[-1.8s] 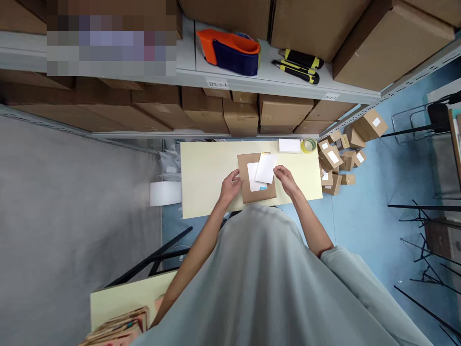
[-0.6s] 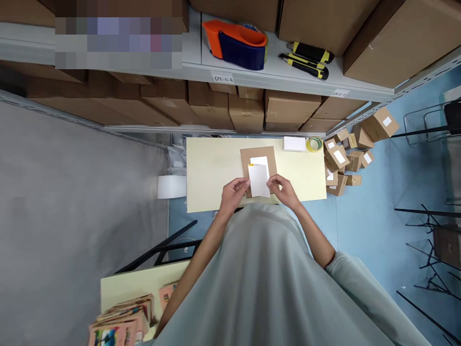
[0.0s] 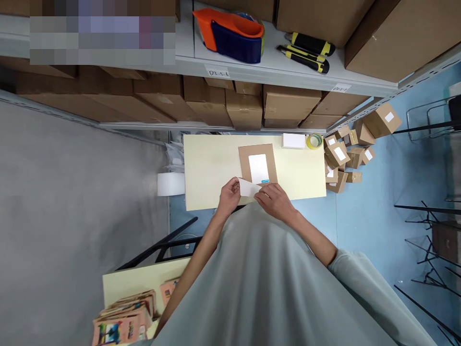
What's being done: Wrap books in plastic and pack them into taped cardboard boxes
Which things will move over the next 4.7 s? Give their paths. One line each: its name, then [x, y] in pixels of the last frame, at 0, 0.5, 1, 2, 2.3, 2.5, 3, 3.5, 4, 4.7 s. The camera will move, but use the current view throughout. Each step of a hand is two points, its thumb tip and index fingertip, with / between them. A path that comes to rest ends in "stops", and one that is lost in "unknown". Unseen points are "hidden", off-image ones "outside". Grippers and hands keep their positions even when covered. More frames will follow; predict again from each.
white shipping label: [249, 188] [257, 184] [257, 170] stops
left hand: [246, 187]/[245, 185] [251, 184]/[247, 188] [250, 170]/[249, 174] [250, 169]/[249, 171] [253, 175]/[253, 167] [256, 193]/[258, 178] [255, 186]/[256, 171] [253, 175]/[251, 159] [253, 177]/[254, 161] [254, 197]/[257, 181]
right hand: [256, 197]/[254, 201] [267, 181]/[268, 184] [266, 168]/[267, 172] [266, 168]/[266, 170] [265, 175]/[263, 170] [265, 190]/[260, 179] [263, 182]/[262, 171] [263, 170]/[263, 157] [261, 172]/[259, 158] [266, 190]/[261, 178]

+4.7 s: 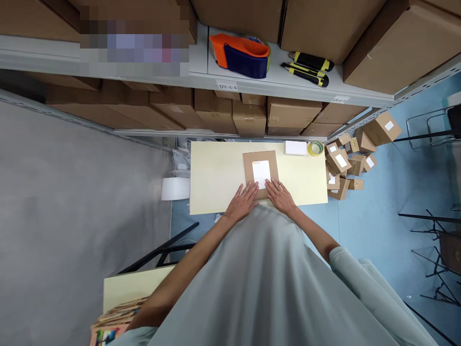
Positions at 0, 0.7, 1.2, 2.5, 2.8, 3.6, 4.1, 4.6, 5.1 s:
left hand: [257, 202]/[260, 186] [256, 178]/[254, 163] [256, 184]/[257, 168] [251, 187]/[255, 187] [249, 185]/[253, 185] [252, 185]/[255, 184] [254, 185]/[255, 185] [252, 187]/[254, 187] [250, 188]/[252, 188]
right hand: [268, 195]/[264, 183] [261, 176]/[260, 163] [268, 177]/[267, 164] [269, 187]/[267, 176] [269, 187]/[267, 176] [269, 187]/[267, 176] [269, 187]/[267, 176] [269, 190]/[266, 179] [272, 192]/[272, 177]

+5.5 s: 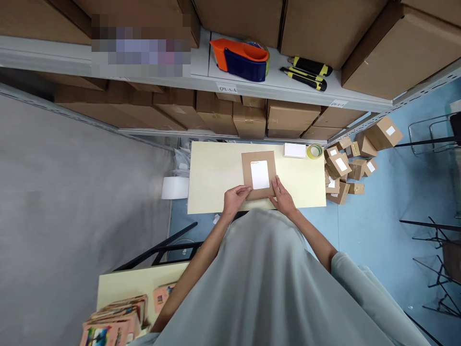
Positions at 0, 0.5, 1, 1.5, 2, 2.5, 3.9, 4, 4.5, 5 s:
taped cardboard box: [259, 176] [258, 173] [259, 181] [256, 170] [252, 170] [248, 170] [247, 172] [247, 172] [256, 171] [269, 173]
left hand: [249, 189]/[249, 189] [251, 194]/[245, 182] [246, 180]/[243, 180] [234, 167]/[231, 162] unknown
right hand: [269, 196]/[272, 178] [268, 193]/[276, 174] [269, 166]/[271, 167] [256, 176]/[258, 163] [270, 172]/[274, 166] [273, 174]/[272, 169] [261, 176]/[264, 162] [265, 178]/[268, 164] [278, 174]/[283, 166] [266, 174]/[273, 164]

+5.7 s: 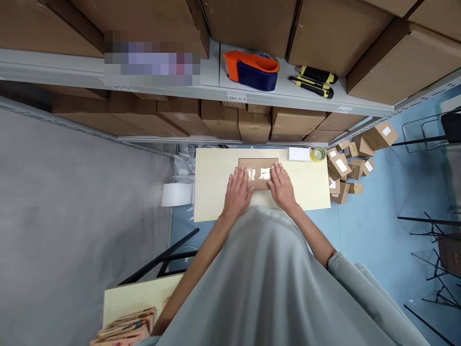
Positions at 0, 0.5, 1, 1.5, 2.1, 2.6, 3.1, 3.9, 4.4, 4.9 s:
taped cardboard box: [259, 174] [259, 174] [267, 174] [277, 174] [255, 177] stops
left hand: [254, 185]/[247, 169] [258, 187]/[253, 170] [237, 178]/[232, 170] unknown
right hand: [269, 181]/[270, 166] [264, 186]/[264, 170] [275, 186]/[273, 172] [279, 180]/[287, 164] [278, 178]/[280, 169] [262, 187]/[261, 174] [270, 184]/[270, 171] [280, 178]/[281, 176] [261, 187]/[260, 175] [265, 183]/[266, 171]

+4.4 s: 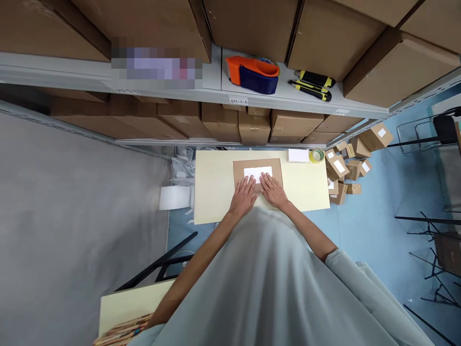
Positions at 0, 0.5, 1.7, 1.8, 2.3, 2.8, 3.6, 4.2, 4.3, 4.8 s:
taped cardboard box: [258, 175] [258, 175] [283, 191] [289, 192] [331, 189] [345, 172] [331, 173] [331, 173] [331, 173] hidden
white shipping label: [258, 174] [258, 174] [285, 177] [291, 178] [332, 177] [346, 162] [331, 170] [331, 170] [331, 170] hidden
left hand: [257, 192]/[255, 178] [253, 187]/[248, 173] [261, 193]/[260, 184] [272, 193]/[269, 186] [333, 189]/[328, 183] [351, 177]/[347, 171] [314, 184]/[307, 182] [245, 230]/[242, 224] [221, 249]/[218, 239] [147, 344]/[143, 332]
right hand: [262, 188]/[260, 176] [266, 184]/[266, 173] [309, 199]/[307, 194] [317, 196]/[315, 192] [365, 194]/[359, 192] [374, 179]/[371, 177] [349, 169]/[339, 169] [284, 194]/[279, 191] [265, 205]/[261, 201] [153, 288]/[161, 276]

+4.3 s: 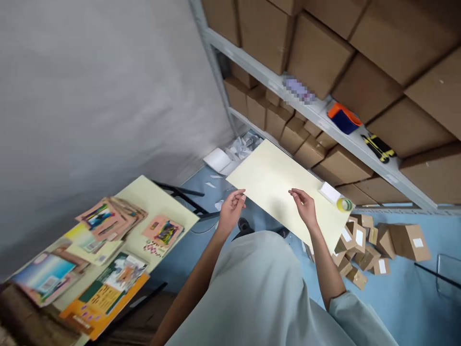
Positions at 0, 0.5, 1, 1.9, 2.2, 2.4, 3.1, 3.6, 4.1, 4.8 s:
green and yellow illustrated book: [115, 282] [115, 282] [115, 282] [113, 287] [104, 297] [88, 291] [214, 208] [265, 182] [267, 169] [263, 165]
left hand: [245, 197]/[244, 192] [154, 217]/[156, 210] [94, 274]/[101, 273] [101, 309]/[100, 309] [89, 317]/[92, 315] [70, 312]/[76, 309] [192, 213]/[202, 205] [260, 177]/[261, 177] [261, 160]/[263, 163] [256, 155]/[259, 158]
right hand: [293, 193]/[289, 191] [199, 182]/[202, 183] [121, 212]/[127, 215] [111, 282]/[124, 272] [93, 293]/[107, 283] [57, 300]/[95, 280] [225, 217]/[235, 209] [283, 184]/[281, 189] [280, 174]/[280, 181] [273, 169]/[276, 179]

